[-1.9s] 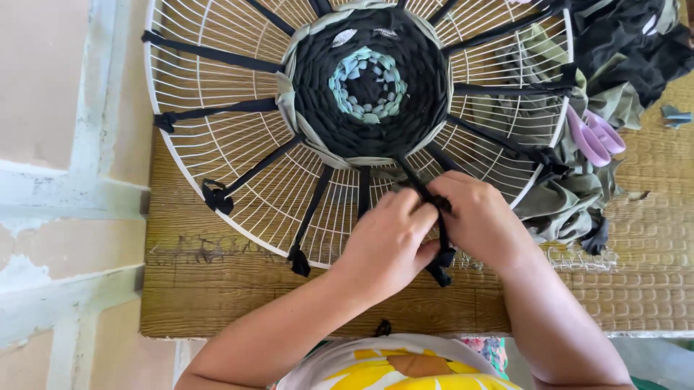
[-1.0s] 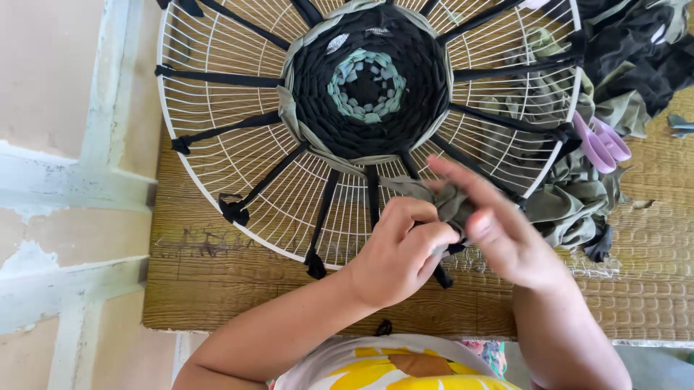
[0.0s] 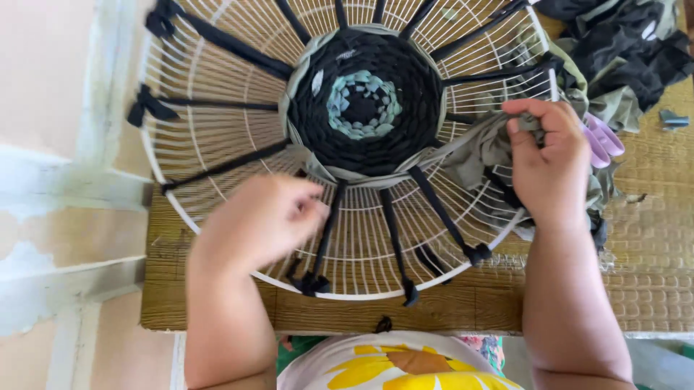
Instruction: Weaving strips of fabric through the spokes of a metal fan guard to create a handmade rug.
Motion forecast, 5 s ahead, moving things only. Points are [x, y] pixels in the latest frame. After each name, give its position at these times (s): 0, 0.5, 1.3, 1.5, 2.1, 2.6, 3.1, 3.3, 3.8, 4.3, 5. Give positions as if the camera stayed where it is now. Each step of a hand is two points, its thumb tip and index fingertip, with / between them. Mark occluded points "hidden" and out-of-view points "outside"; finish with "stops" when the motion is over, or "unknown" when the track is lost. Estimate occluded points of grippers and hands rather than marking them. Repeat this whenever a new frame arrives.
white wire fan guard with woven rug: [362, 105] [356, 89] [356, 90] [359, 90] [361, 89] [362, 88] [363, 88] [363, 88] [363, 88] [363, 88] [349, 86]
bunched gray-green fabric strip: [490, 146] [515, 163] [478, 168] [468, 171] [465, 172] [466, 173] [466, 173] [467, 173] [466, 173] [465, 173] [508, 137]
left hand: [318, 209]/[310, 201] [424, 204]/[416, 177] [380, 168]/[389, 173] [359, 162]/[370, 163] [360, 162]/[366, 164] [374, 172]/[384, 169] [374, 171]/[382, 170] [374, 171]/[382, 171] [374, 171]/[382, 173] [375, 171]/[383, 173] [385, 178]/[386, 177]
right hand: [512, 124]/[510, 115] [553, 129]/[555, 132] [462, 166]/[467, 132] [454, 173]/[455, 144] [455, 173]/[451, 150] [456, 174]/[453, 150] [456, 175]/[452, 151] [457, 174]/[452, 151] [455, 174]/[451, 151] [457, 172]/[450, 150] [518, 146]/[540, 99]

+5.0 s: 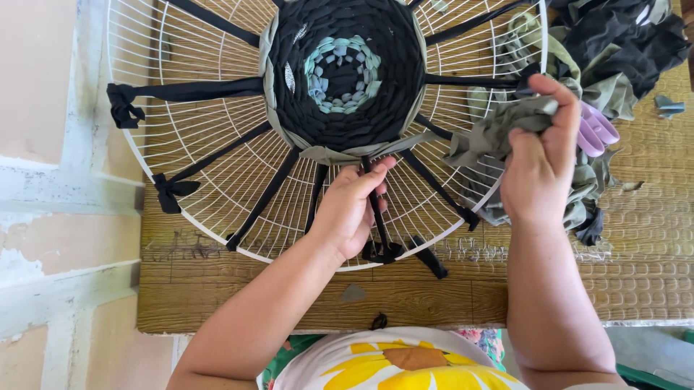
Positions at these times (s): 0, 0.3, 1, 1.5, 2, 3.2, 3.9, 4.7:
bunched gray-green fabric strip: [507, 126] [528, 108] [441, 141] [448, 159] [429, 160] [394, 184] [333, 202] [378, 188]
left hand: [381, 170]/[382, 169] [384, 170]/[383, 170] [383, 172]/[384, 170] [387, 174]/[392, 167] [349, 158]/[371, 154] [377, 166]/[397, 170] [347, 230]/[334, 213] [380, 231]/[395, 200]
right hand: [517, 136]/[540, 86] [525, 123]/[552, 114] [460, 153]/[459, 136] [451, 146]/[472, 127] [440, 177]/[431, 146] [386, 208]/[394, 163] [422, 196]/[411, 172] [387, 201]/[385, 175]

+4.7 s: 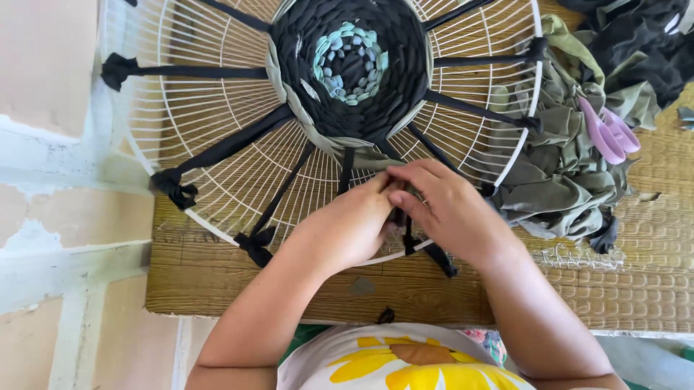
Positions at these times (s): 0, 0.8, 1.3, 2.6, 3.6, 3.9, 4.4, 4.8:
white wire fan guard with woven rug: [350, 65] [351, 65] [348, 61] [359, 53] [358, 53] [355, 52] stops
bunched gray-green fabric strip: [390, 179] [413, 158] [429, 150] [367, 182] [367, 182] [375, 195] [370, 201] [374, 205]
left hand: [389, 224]/[406, 194] [380, 212]/[384, 202] [420, 203]/[408, 181] [305, 116]/[302, 96] [358, 172]/[346, 151] [359, 200]/[360, 164] [369, 201]/[359, 174] [375, 196]/[371, 176]
right hand: [398, 193]/[397, 167] [439, 185]/[427, 171] [444, 174]/[433, 151] [423, 178]/[418, 144] [408, 199]/[408, 178] [414, 192]/[416, 155] [390, 226]/[385, 185] [388, 230]/[393, 195]

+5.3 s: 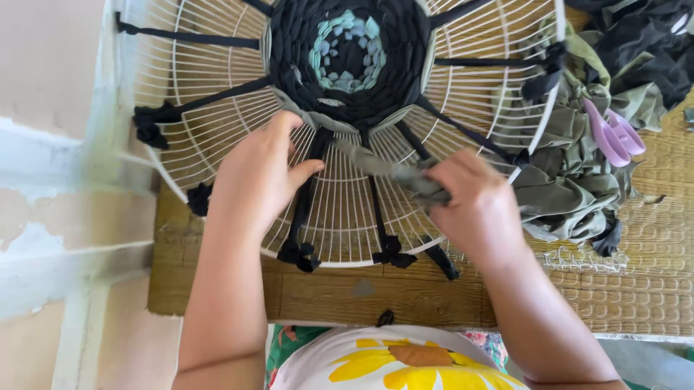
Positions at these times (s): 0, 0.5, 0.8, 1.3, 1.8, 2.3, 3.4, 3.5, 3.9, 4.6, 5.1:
white wire fan guard with woven rug: [347, 51] [352, 61] [353, 59] [368, 54] [372, 70] [377, 78] [383, 75] [384, 74] [384, 73] [380, 72] [385, 67]
bunched gray-green fabric strip: [418, 182] [397, 199] [392, 207] [399, 186] [421, 183] [387, 229] [463, 170] [463, 178] [447, 187] [401, 198] [415, 188]
left hand: [322, 174]/[299, 141] [380, 221]/[386, 220] [381, 205]/[384, 200] [378, 194]/[378, 168] [311, 179]/[337, 163] [374, 224]/[372, 217] [356, 211]/[369, 204] [348, 205]/[357, 195] [445, 258]/[440, 243] [375, 200]/[383, 158] [364, 185]/[376, 168]
right hand: [436, 195]/[432, 174] [461, 183]/[443, 158] [419, 210]/[402, 181] [392, 212]/[399, 162] [446, 189]/[431, 161] [407, 238]/[397, 214] [484, 182]/[468, 150] [491, 182]/[473, 150] [466, 198]/[448, 170] [426, 232]/[407, 190] [448, 176]/[439, 156]

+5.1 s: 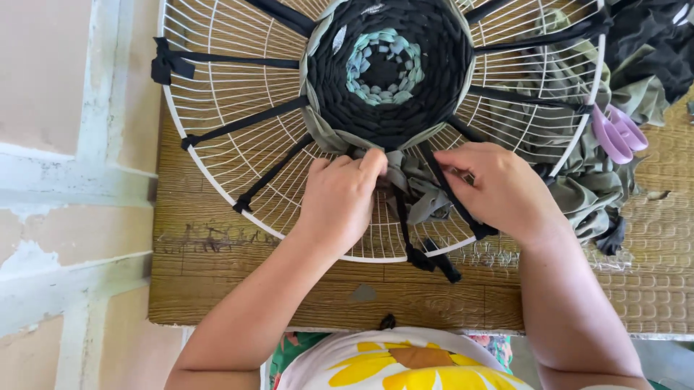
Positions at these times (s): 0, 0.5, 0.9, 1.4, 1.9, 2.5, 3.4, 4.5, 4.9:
white wire fan guard with woven rug: [384, 67] [384, 67] [381, 72] [390, 70] [402, 73] [412, 84] [417, 84] [394, 83] [393, 78]
bunched gray-green fabric strip: [415, 190] [426, 187] [415, 194] [418, 195] [443, 190] [488, 173] [423, 181] [490, 156] [580, 109]
left hand: [363, 185]/[375, 169] [400, 219]/[398, 215] [424, 264]/[423, 231] [413, 238]/[417, 209] [357, 234]/[396, 226] [389, 234]/[397, 211] [433, 264]/[421, 200] [396, 219]/[386, 214] [410, 228]/[365, 244]
right hand: [448, 177]/[438, 157] [442, 168]/[434, 152] [425, 200]/[420, 178] [437, 217]/[418, 153] [453, 197]/[450, 171] [491, 177]/[490, 156] [448, 209]/[436, 173] [499, 157]/[491, 125] [595, 108]/[611, 93]

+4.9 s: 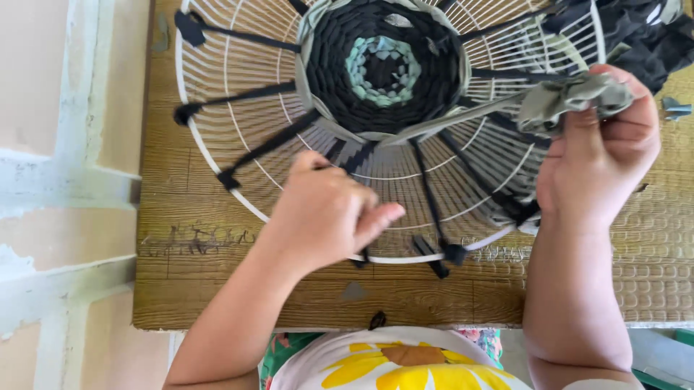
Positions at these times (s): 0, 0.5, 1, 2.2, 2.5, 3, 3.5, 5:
white wire fan guard with woven rug: [383, 70] [366, 57] [375, 56] [365, 55] [369, 55] [368, 55] [371, 55] [373, 49]
bunched gray-green fabric strip: [569, 101] [392, 201] [390, 214] [419, 188] [416, 175] [400, 182] [466, 148] [430, 165]
left hand: [403, 222]/[358, 239] [388, 218]/[380, 187] [383, 217]/[378, 213] [405, 218]/[392, 206] [421, 252]/[407, 201] [407, 239]/[413, 205] [407, 258]/[370, 253] [434, 249]/[448, 189]
right hand: [584, 100]/[599, 84] [401, 219]/[396, 184] [408, 224]/[395, 190] [429, 198]/[416, 160] [474, 172]/[458, 143] [434, 200]/[418, 181] [470, 154]/[455, 127] [441, 183]/[431, 158]

